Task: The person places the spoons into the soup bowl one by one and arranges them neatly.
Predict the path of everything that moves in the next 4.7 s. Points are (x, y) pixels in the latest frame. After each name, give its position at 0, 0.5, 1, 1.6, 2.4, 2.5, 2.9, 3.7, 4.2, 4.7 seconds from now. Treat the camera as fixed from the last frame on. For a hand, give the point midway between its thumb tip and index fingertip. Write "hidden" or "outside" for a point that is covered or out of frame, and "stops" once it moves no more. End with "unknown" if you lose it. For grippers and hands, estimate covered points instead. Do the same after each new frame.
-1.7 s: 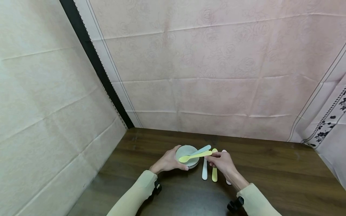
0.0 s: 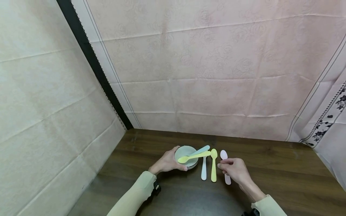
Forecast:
right hand: (218, 164) (223, 169) (225, 174) (227, 177) stops

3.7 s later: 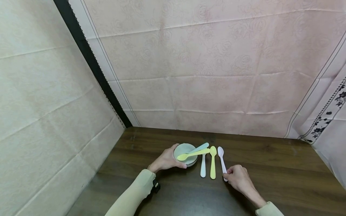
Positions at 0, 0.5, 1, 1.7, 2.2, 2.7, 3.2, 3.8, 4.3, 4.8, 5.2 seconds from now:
pale pink plastic spoon: (223, 164) (223, 163) (223, 163) (224, 163) (225, 162) (225, 161) (225, 160) (225, 158) (224, 156) (223, 155) (221, 154)
right hand: (223, 176) (223, 176) (224, 175) (225, 175) (226, 173) (226, 172) (227, 171) (227, 169) (226, 167) (226, 165) (226, 164)

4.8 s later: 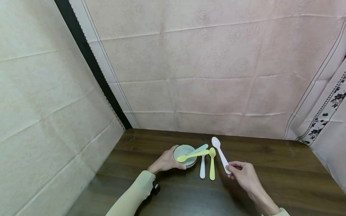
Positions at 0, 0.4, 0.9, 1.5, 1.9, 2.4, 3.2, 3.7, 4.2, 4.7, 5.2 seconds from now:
pale pink plastic spoon: (222, 155) (220, 155) (216, 155) (211, 156) (207, 156) (203, 156) (198, 158) (196, 158) (194, 158) stops
right hand: (225, 166) (225, 165) (222, 163) (219, 162) (216, 162) (212, 161) (208, 160) (205, 160) (203, 160) (201, 159) (203, 157)

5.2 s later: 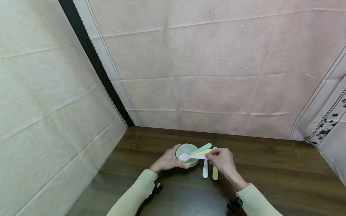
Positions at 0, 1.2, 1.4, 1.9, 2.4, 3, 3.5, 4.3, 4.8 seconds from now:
right hand: (206, 156) (207, 155) (207, 155) (207, 157) (209, 160) (211, 164) (213, 168) (214, 172) (214, 173)

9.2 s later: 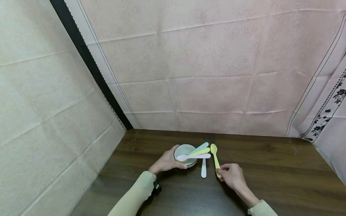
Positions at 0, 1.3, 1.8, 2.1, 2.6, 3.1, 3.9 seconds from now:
yellow plastic spoon: (216, 161) (219, 159) (219, 157) (220, 156) (219, 154) (216, 154) (211, 156)
right hand: (216, 170) (220, 167) (221, 166) (222, 164) (222, 162) (220, 161) (218, 161)

